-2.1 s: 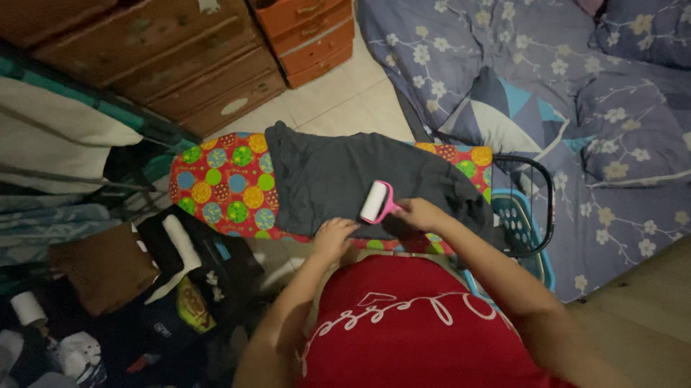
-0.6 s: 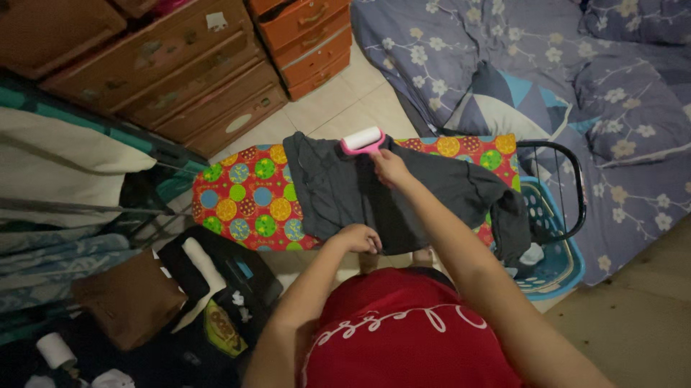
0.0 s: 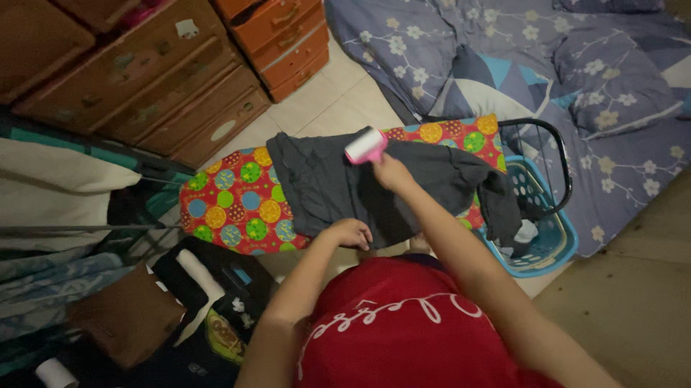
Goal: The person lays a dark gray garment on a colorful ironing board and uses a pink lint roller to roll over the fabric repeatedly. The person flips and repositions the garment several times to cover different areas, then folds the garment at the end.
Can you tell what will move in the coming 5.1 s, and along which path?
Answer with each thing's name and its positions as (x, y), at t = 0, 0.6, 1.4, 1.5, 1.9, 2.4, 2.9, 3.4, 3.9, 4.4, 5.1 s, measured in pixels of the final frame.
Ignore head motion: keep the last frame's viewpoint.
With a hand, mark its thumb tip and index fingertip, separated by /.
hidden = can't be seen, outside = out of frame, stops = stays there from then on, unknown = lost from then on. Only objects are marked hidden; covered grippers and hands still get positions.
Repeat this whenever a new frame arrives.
dark gray garment: (373, 189) (379, 184) (384, 182) (376, 182) (355, 178) (348, 191) (353, 187) (371, 173) (360, 189) (352, 184) (352, 184)
pink lint roller: (369, 151) (465, 161) (513, 184) (518, 160) (474, 143) (461, 147) (489, 123) (541, 126) (445, 175) (478, 185) (407, 174)
left hand: (365, 250)/(368, 242) (388, 240)/(379, 227) (404, 169)/(408, 160) (388, 167)/(391, 155) (333, 205)/(332, 187) (328, 238)/(327, 220) (344, 218)/(345, 208) (352, 198)/(357, 187) (382, 190)/(378, 184) (379, 191)/(375, 171) (381, 191)/(377, 171)
right hand: (374, 155)/(377, 156) (458, 186)/(465, 174) (510, 213)/(520, 204) (510, 195)/(520, 185) (479, 168)/(487, 156) (454, 170)/(466, 154) (475, 156)/(483, 146) (508, 155)/(520, 150) (459, 185)/(460, 184) (489, 184)/(497, 184) (414, 175)/(424, 168)

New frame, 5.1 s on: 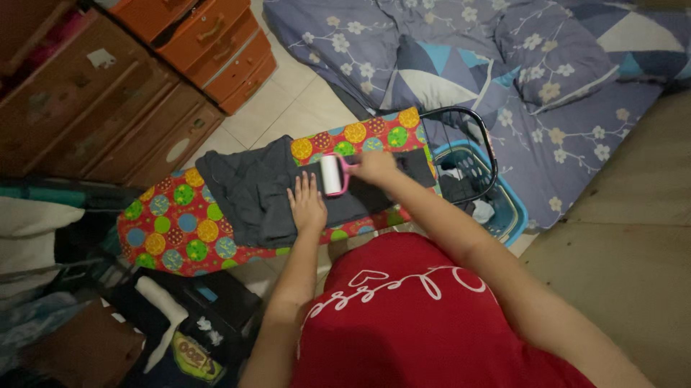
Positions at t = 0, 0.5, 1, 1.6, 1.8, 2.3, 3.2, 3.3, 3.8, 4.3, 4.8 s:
dark gray garment: (289, 192) (289, 192) (289, 192) (294, 193) (296, 192) (291, 189) (294, 194) (294, 196) (316, 199) (325, 187) (328, 187)
pink lint roller: (339, 174) (448, 163) (472, 154) (464, 165) stops
left hand: (318, 194)/(311, 175) (318, 192)/(310, 173) (318, 194)/(312, 175) (247, 204)/(226, 201) (251, 206)/(224, 202) (249, 202)/(234, 191) (273, 207)/(273, 188) (276, 216)/(278, 200) (284, 211)/(273, 189) (303, 210)/(304, 179) (306, 192)/(316, 177)
right hand: (346, 173)/(358, 165) (458, 164)/(473, 167) (467, 167)/(478, 164) (309, 213)/(305, 204) (274, 215)/(270, 207) (241, 203)/(240, 188) (293, 201)/(292, 183) (311, 201)/(312, 183) (327, 181)/(322, 172) (329, 161)/(323, 148) (352, 171)/(346, 145)

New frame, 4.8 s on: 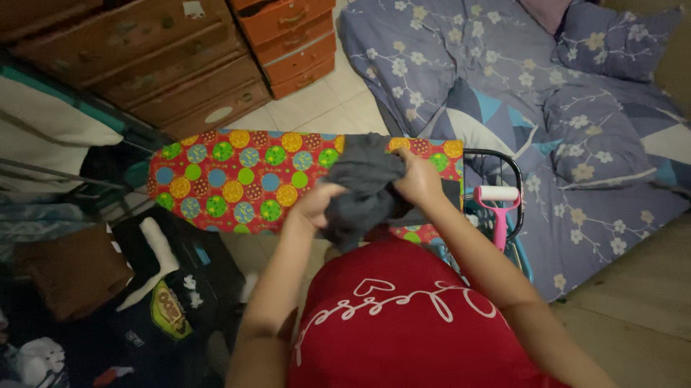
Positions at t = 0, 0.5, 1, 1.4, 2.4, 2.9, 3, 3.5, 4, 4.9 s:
dark gray garment: (365, 189) (368, 186) (390, 181) (390, 198) (381, 193) (388, 191) (378, 196) (387, 191) (384, 190) (391, 193)
left hand: (348, 185)/(360, 175) (343, 175)/(344, 162) (378, 197)/(371, 173) (384, 201)/(395, 184) (369, 190)/(366, 171) (381, 195)/(374, 172) (361, 185)/(352, 171) (400, 206)/(398, 176) (382, 190)/(388, 175) (371, 166)/(390, 165)
right hand: (395, 181)/(396, 156) (390, 198)/(386, 167) (400, 166)/(391, 157) (402, 178)/(407, 162) (390, 193)/(390, 170) (395, 174)/(386, 167) (397, 185)/(389, 166) (391, 172)/(393, 163) (404, 174)/(407, 161) (429, 179)/(399, 168)

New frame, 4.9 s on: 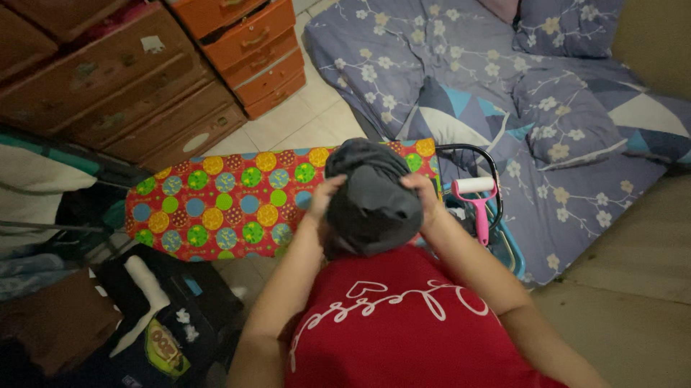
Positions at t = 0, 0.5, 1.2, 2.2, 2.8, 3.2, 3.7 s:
dark gray garment: (370, 199) (345, 198) (371, 183) (368, 199) (364, 203) (359, 201) (375, 200)
left hand: (346, 176)/(365, 172) (323, 177)/(342, 175) (341, 208)/(359, 233) (303, 169)/(322, 166) (356, 219)/(342, 177) (329, 194)/(328, 182) (338, 190)/(337, 172)
right hand: (402, 182)/(373, 174) (373, 201)/(370, 173) (347, 202)/(336, 172) (422, 208)/(430, 190) (361, 167)/(357, 158) (375, 188)/(383, 160) (401, 192)/(392, 178)

